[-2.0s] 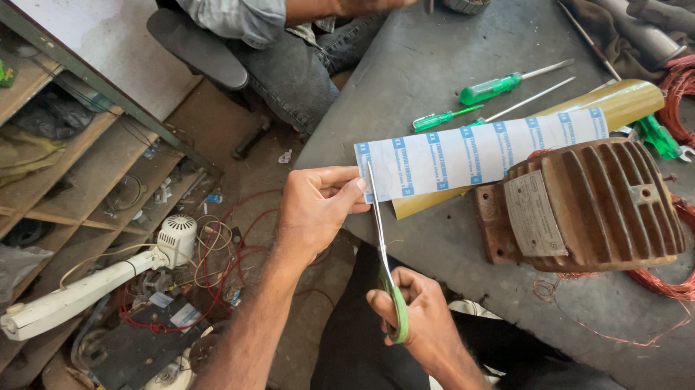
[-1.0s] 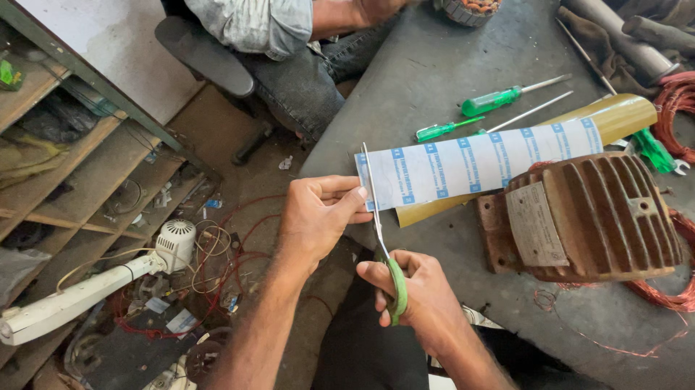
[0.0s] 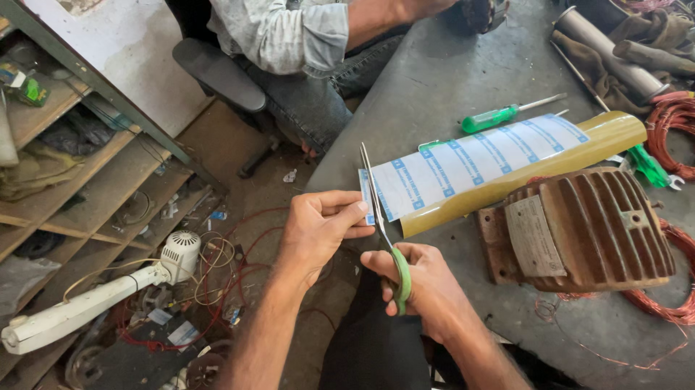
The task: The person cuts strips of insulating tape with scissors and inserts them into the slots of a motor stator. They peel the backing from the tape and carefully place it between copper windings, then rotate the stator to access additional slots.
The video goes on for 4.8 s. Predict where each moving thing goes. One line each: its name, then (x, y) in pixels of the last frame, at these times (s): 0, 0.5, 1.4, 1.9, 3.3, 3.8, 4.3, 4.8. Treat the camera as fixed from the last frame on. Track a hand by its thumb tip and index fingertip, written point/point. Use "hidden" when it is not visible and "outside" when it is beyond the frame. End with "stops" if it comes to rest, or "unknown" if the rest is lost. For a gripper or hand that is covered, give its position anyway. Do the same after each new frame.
green-handled scissors: (387, 241) (378, 267) (408, 337) (389, 291) (390, 289) (383, 267) (385, 256) (385, 248)
white sheet with blue print: (476, 164) (478, 161) (466, 181) (475, 185) (477, 182) (472, 181) (476, 165) (477, 169)
narrow blue-printed strip: (367, 197) (333, 202) hidden hidden hidden hidden hidden hidden
left hand: (364, 204)/(368, 197) (328, 211)/(333, 203) (354, 190)/(355, 188) (366, 208)/(366, 193) (367, 207)/(367, 186) (365, 208)/(365, 187) stops
right hand: (368, 255)/(382, 275) (360, 292)/(375, 304) (392, 376)/(403, 382) (370, 316)/(380, 329) (373, 313)/(386, 330) (365, 285)/(381, 307) (365, 271)/(384, 293) (366, 266)/(381, 284)

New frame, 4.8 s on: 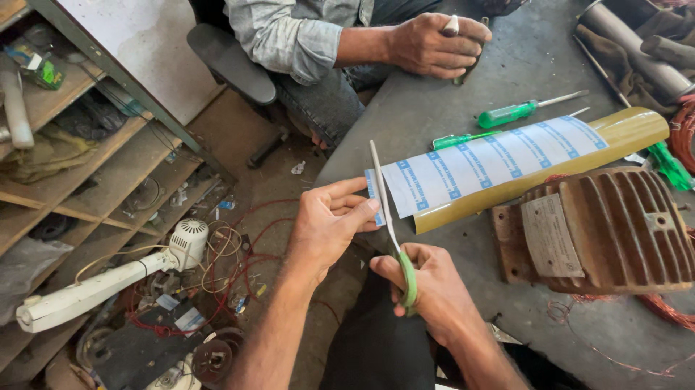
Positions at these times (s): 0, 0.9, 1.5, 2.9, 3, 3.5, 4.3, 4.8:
green-handled scissors: (395, 243) outside outside (435, 386) (434, 385) (423, 242) (489, 133) (489, 133)
white sheet with blue print: (494, 164) (494, 164) (494, 164) (494, 164) (494, 164) (494, 164) (507, 162) (512, 148)
narrow blue-printed strip: (374, 197) (501, 351) (466, 357) (433, 336) (429, 335) (375, 319) (465, 293) (462, 294)
left hand: (375, 202)/(373, 181) (507, 356)/(490, 352) (472, 363)/(455, 358) (437, 340)/(424, 335) (433, 340)/(420, 335) (386, 328)/(378, 319) (427, 210)/(397, 169) (417, 199)/(370, 176)
right hand: (375, 260)/(390, 279) outside outside outside outside (434, 314)/(450, 300) (474, 316)/(467, 294) (466, 321)/(474, 288)

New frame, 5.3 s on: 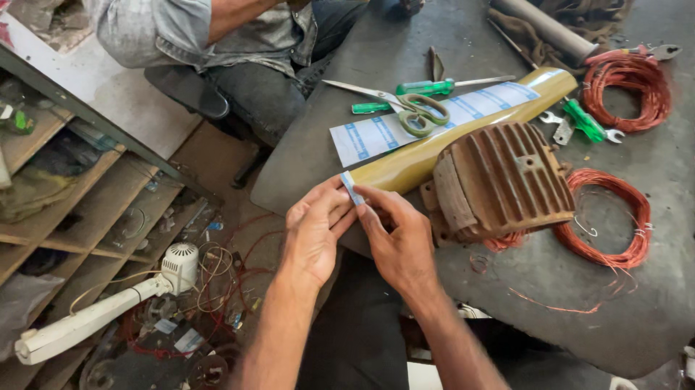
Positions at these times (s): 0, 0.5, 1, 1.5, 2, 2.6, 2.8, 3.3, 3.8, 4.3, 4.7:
narrow blue-printed strip: (353, 192) (351, 190) (354, 190) (354, 189) (355, 188) (353, 186) (354, 186) (355, 188) (356, 187) (362, 186) (391, 145)
left hand: (339, 193)/(345, 178) (342, 177)/(346, 174) (342, 172)/(346, 171) (342, 170)/(346, 169) (342, 169)/(345, 169) (344, 170)/(345, 168) (344, 169)/(345, 169) (343, 169)/(345, 168) (345, 170)/(346, 169) (349, 164)/(349, 175) (373, 143)/(337, 113)
right hand: (360, 207)/(358, 183) (356, 207)/(353, 181) (363, 208)/(360, 182) (368, 211)/(366, 196) (370, 210)/(360, 194) (361, 210)/(363, 194) (363, 210)/(363, 193) (367, 206)/(365, 191) (362, 209)/(367, 189) (371, 203)/(369, 181) (491, 93)/(486, 67)

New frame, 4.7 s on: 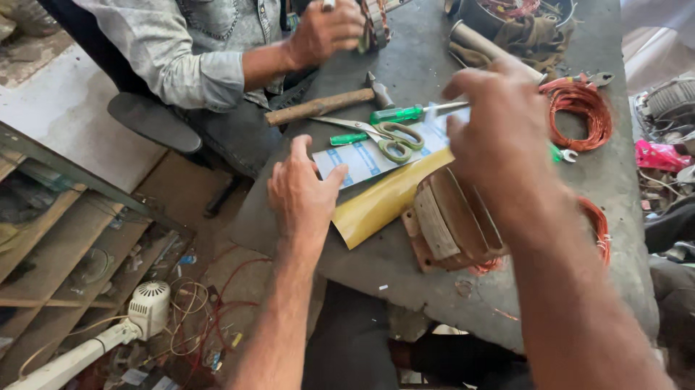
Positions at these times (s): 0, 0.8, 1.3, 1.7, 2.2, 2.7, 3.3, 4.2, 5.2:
green-handled scissors: (377, 133) (349, 149) (339, 325) (323, 285) (318, 274) (317, 276) (318, 272) (313, 261) (314, 252)
white sheet with blue print: (402, 147) (389, 151) (389, 174) (389, 173) (384, 173) (383, 173) (381, 172) (375, 164) (373, 159)
narrow blue-printed strip: (365, 167) (414, 89) stops
left hand: (347, 165)/(310, 139) (304, 173)/(312, 175) (303, 194)/(305, 190) (302, 195)/(305, 191) (301, 196)/(307, 193) (302, 196)/(307, 193) (302, 197)/(306, 193) (302, 195)/(308, 193) (296, 176)/(302, 186)
right hand: (453, 118)/(447, 95) (367, 171)/(389, 180) (327, 360)/(343, 369) (311, 309)/(326, 325) (308, 297)/(324, 312) (307, 299)/(323, 315) (311, 298)/(323, 312) (305, 282)/(320, 300) (311, 273)/(327, 290)

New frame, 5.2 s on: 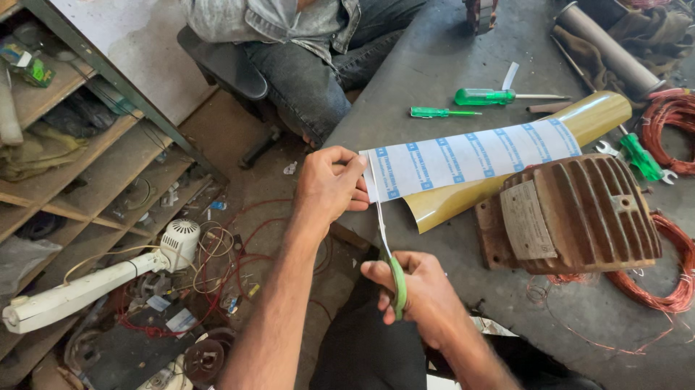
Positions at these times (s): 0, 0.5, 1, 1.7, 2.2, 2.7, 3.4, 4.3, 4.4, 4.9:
green-handled scissors: (387, 247) (386, 226) (434, 276) (448, 148) stops
curled yellow insulation sheet: (519, 163) (519, 163) (519, 163) (519, 163) (513, 159) (508, 158) (509, 154) (509, 178) (510, 178) (519, 182)
narrow white strip: hidden (366, 177) (368, 191) (415, 219) (418, 230) (414, 235) (400, 218) (403, 228) (402, 228) (383, 246)
left hand: (363, 156)/(365, 168) (360, 159)/(364, 169) (360, 183)/(359, 178) (407, 212)/(404, 209) (397, 218)/(402, 214) (402, 220)/(398, 199) (391, 212)/(396, 201) (389, 213)/(387, 203) (389, 212)/(387, 202) (392, 247)/(379, 225)
right hand: (366, 263)/(378, 283) (370, 249)/(381, 266) (407, 299)/(410, 307) (429, 238)/(443, 219) (425, 235)/(422, 209) (426, 243)/(418, 216) (407, 227)/(402, 203) (431, 259)/(419, 241) (430, 258)/(420, 241) (408, 265)/(407, 254)

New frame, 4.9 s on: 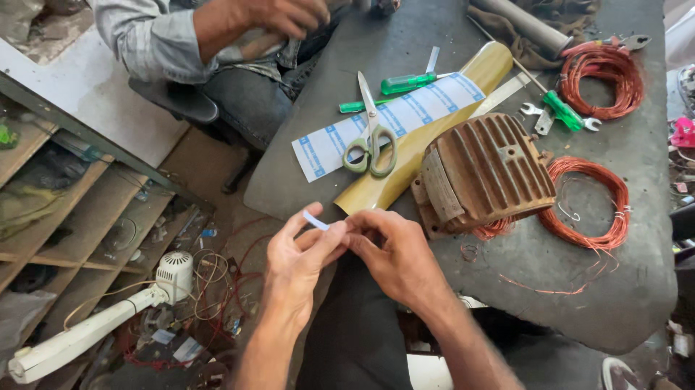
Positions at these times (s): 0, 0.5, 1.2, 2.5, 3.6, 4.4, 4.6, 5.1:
green-handled scissors: (371, 125) (368, 109) (426, 359) (442, 376) (439, 377) (454, 367) (464, 368) (459, 377)
narrow white strip: (326, 226) (310, 226) (381, 263) (415, 288) (408, 291) (413, 282) (425, 296) (408, 312)
left hand: (334, 226)/(326, 210) (317, 223)/(320, 214) (398, 259)/(389, 250) (438, 289)/(425, 274) (432, 289)/(420, 276) (416, 279)/(396, 264) (430, 291)/(426, 278) (422, 314)/(428, 317)
right hand: (348, 238)/(347, 229) (356, 153)/(373, 126) (417, 389)/(406, 383) outside outside outside outside/(439, 388) outside

